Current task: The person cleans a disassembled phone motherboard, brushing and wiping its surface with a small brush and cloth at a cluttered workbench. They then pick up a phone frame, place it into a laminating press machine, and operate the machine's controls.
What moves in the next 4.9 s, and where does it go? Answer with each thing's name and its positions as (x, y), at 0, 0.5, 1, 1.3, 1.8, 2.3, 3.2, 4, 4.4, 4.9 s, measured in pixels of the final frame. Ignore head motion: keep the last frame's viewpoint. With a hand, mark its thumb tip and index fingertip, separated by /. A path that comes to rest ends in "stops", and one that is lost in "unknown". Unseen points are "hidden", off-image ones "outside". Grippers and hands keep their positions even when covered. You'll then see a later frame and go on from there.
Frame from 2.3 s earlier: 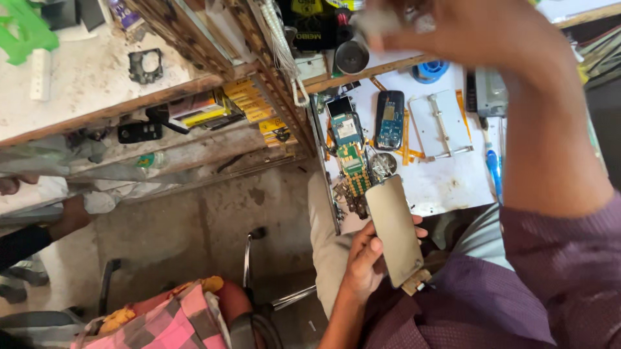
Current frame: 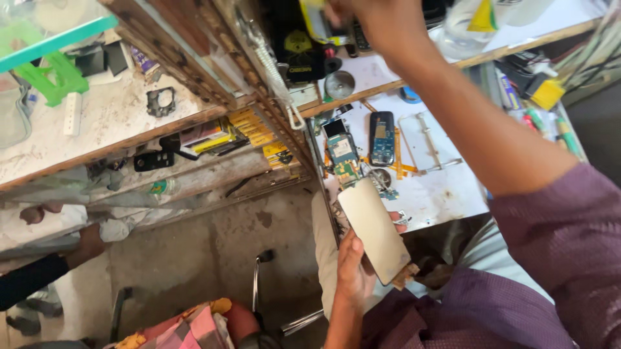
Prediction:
gold-backed phone screen: (374, 231) (383, 205) (420, 197) (438, 194) (417, 196) (401, 189) (428, 207) (414, 202) (457, 190) (534, 234)
small yellow wire spool: hidden (444, 168) (469, 196) (457, 193) (426, 188) (412, 185) (448, 216) (416, 219) (455, 209) (533, 256)
left hand: (354, 239)/(382, 212) (380, 209)/(391, 192) (423, 198)/(424, 184) (448, 203)/(439, 203) (417, 195)/(419, 199) (404, 193)/(403, 193) (439, 221)/(429, 217) (412, 218)/(414, 212) (445, 204)/(446, 199) (525, 246)/(527, 242)

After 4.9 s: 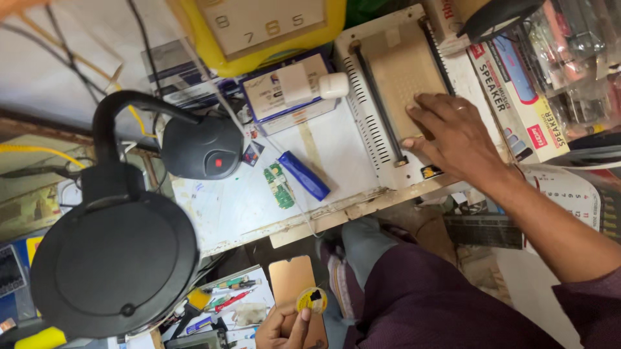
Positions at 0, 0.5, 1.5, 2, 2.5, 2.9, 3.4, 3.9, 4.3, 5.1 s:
gold-backed phone screen: (297, 301) (293, 289) (278, 266) (361, 169) (369, 165) (366, 178) (337, 204) (342, 208) stops
small yellow wire spool: (311, 301) (305, 293) (293, 264) (365, 169) (369, 164) (369, 180) (340, 208) (346, 210) stops
small rounded white charger: (334, 85) (334, 85) (315, 78) stops
left hand: (305, 311)/(303, 305) (296, 301)/(294, 296) (285, 273)/(285, 272) (356, 176)/(359, 181) (360, 169)/(367, 171) (359, 186)/(364, 187) (331, 215)/(334, 215) (337, 217)/(341, 216) stops
right hand: (407, 145)/(412, 107) (402, 165)/(405, 126) (320, 96)/(323, 59) (404, 37)/(404, 32) unknown

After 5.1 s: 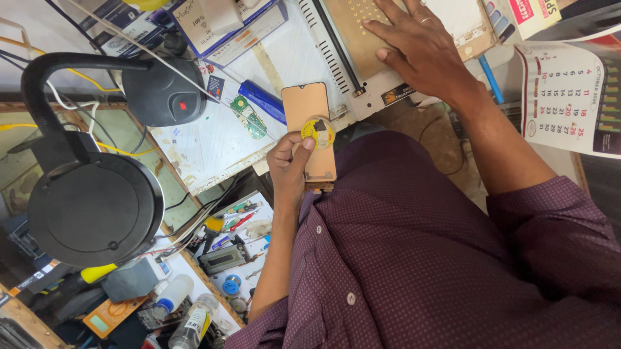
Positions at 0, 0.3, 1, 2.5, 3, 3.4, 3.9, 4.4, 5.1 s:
gold-backed phone screen: (310, 133) (309, 134) (278, 142) (375, 15) (373, 16) (373, 15) (373, 6) stops
small yellow wire spool: (317, 133) (317, 135) (284, 148) (299, 131) (305, 134) (306, 135) (306, 91) (307, 78) (309, 80)
left hand: (310, 140)/(315, 139) (308, 143)/(312, 143) (280, 154)/(282, 152) (293, 139)/(300, 136) (298, 142)/(304, 142) (301, 143)/(307, 144) (306, 98)/(304, 102) (315, 78)/(307, 72) (259, 149)/(256, 140)
right hand: (380, 52)/(368, 22) (382, 54)/(370, 25) (414, 48)/outside (397, 32)/(396, 3) (394, 36)/(400, 3) (395, 35)/(400, 3) (322, 95)/(315, 77) (308, 86)/(299, 66) (194, 39)/(191, 42)

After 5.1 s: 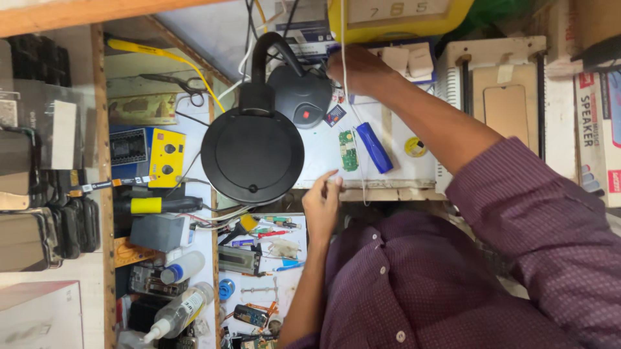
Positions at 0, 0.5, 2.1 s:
black power cord: hidden (330, 55) outside
left hand: (338, 179)/(337, 170) (339, 209)/(338, 199) (377, 169)/(372, 154)
right hand: (339, 74)/(332, 75) (338, 74)/(341, 77) outside

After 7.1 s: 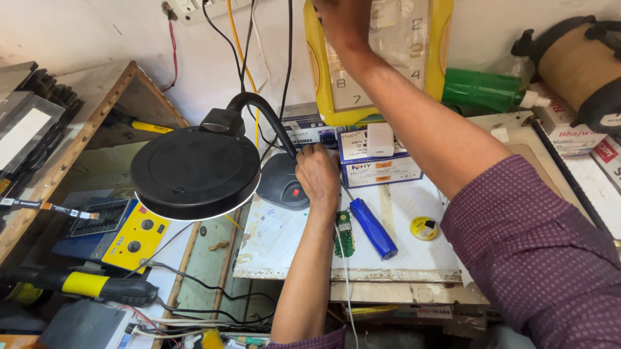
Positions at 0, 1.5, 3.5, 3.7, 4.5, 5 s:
green plastic bottle: (487, 92) (487, 92) hidden outside outside (612, 315)
left hand: (336, 157)/(323, 152) (339, 147)/(324, 144) outside outside outside outside

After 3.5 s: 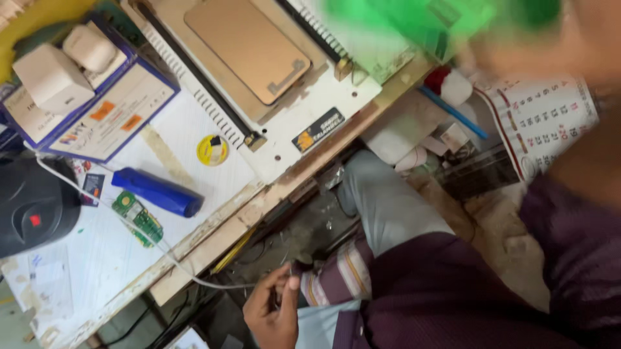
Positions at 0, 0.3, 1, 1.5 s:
green plastic bottle: hidden (444, 159) (411, 126) (401, 101)
left hand: (292, 278)/(284, 269) (320, 281)/(314, 266) (359, 276)/(354, 263) (355, 270)/(349, 260)

